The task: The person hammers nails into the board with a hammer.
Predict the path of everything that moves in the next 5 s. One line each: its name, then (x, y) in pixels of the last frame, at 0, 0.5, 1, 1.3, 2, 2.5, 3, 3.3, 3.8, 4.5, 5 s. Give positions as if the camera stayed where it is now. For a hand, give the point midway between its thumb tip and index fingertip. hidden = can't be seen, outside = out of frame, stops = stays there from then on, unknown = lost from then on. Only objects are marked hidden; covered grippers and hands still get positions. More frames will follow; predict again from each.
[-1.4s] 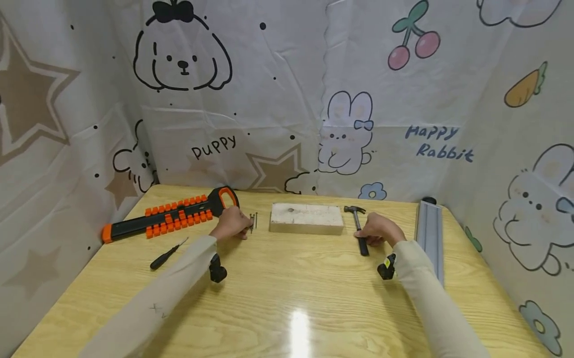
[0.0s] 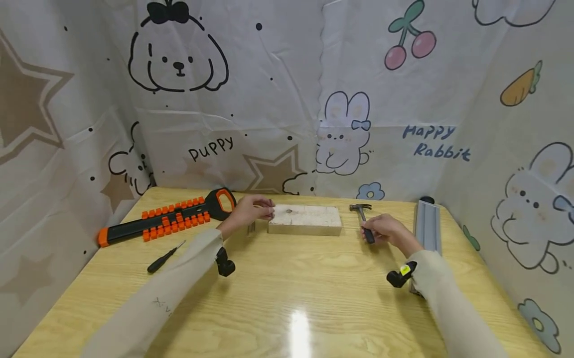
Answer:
small claw hammer with black grip: (364, 221) (362, 204) (357, 195) (352, 190) (349, 192) (348, 194) (347, 191) (344, 192) (348, 185) (344, 198) (343, 197)
thin metal nail: (272, 207) (288, 204) (304, 205) (309, 201) (318, 205) stops
left hand: (274, 207) (288, 202) (305, 201) (311, 199) (319, 198) (321, 202) stops
right hand: (358, 224) (364, 211) (359, 198) (355, 197) (354, 200) (353, 202) (355, 198) (352, 198) stops

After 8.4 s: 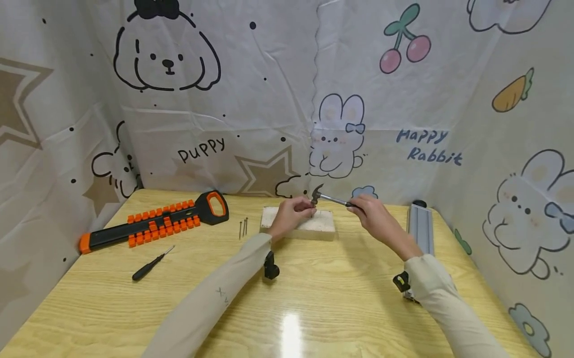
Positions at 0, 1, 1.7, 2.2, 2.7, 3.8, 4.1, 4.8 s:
small claw hammer with black grip: (337, 201) (339, 202) (338, 202) (349, 177) (337, 202) (335, 200) (338, 200) (343, 201)
left hand: (314, 209) (315, 209) (314, 208) (314, 208) (314, 208) (268, 197) (248, 208) (237, 226)
right hand: (345, 206) (347, 209) (346, 209) (353, 192) (345, 209) (341, 207) (344, 207) (351, 208)

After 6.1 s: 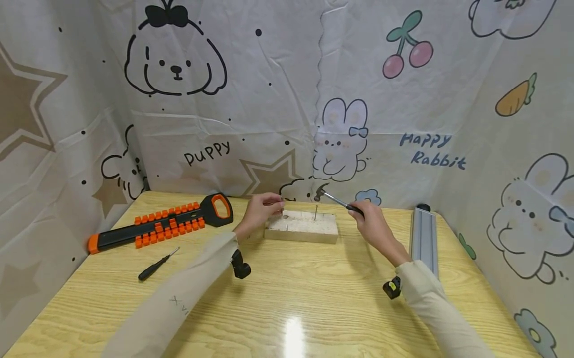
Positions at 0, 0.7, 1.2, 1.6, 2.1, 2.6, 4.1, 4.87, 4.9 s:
small claw hammer with black grip: (340, 203) (342, 201) (340, 201) (339, 202) (339, 189) (335, 204) (336, 199) (333, 204) (333, 204)
thin metal nail: (282, 210) (305, 211) stops
left hand: (284, 202) (307, 206) (310, 207) stops

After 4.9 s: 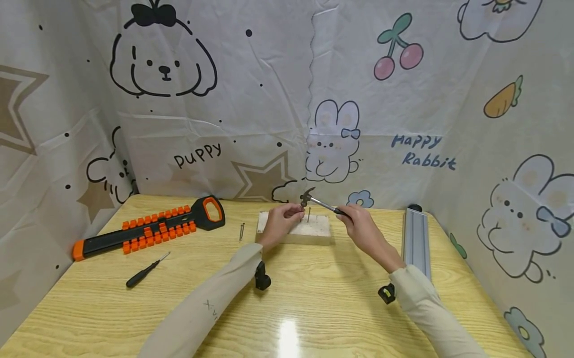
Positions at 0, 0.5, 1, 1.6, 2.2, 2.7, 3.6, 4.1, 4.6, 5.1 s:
small claw hammer with black grip: (326, 206) (329, 202) (327, 208) (326, 206) (326, 206) (339, 183) (328, 207) (329, 201) (328, 203) (327, 205)
right hand: (334, 214) (336, 208) (336, 211) (334, 213) (334, 213) (338, 198) (335, 214) (336, 207) unknown

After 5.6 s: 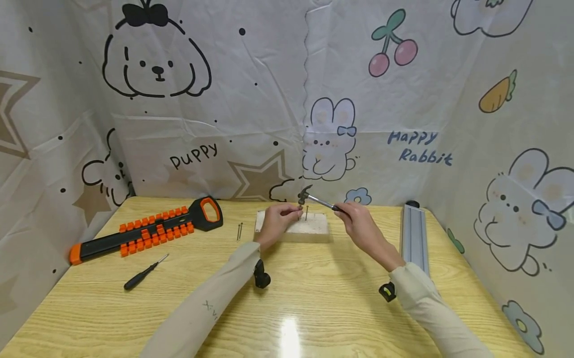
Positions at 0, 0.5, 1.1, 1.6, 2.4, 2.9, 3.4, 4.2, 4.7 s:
small claw hammer with black grip: (324, 203) (321, 208) (327, 200) (333, 185) (325, 200) (324, 201) (331, 201) (338, 200) (338, 203)
left hand: (302, 211) (301, 211) (302, 209) (301, 210) (302, 210) (302, 209) (301, 209) (243, 222) (237, 230)
right hand: (333, 209) (331, 209) (334, 208) (338, 196) (335, 205) (334, 206) (339, 207) (348, 208) (347, 211)

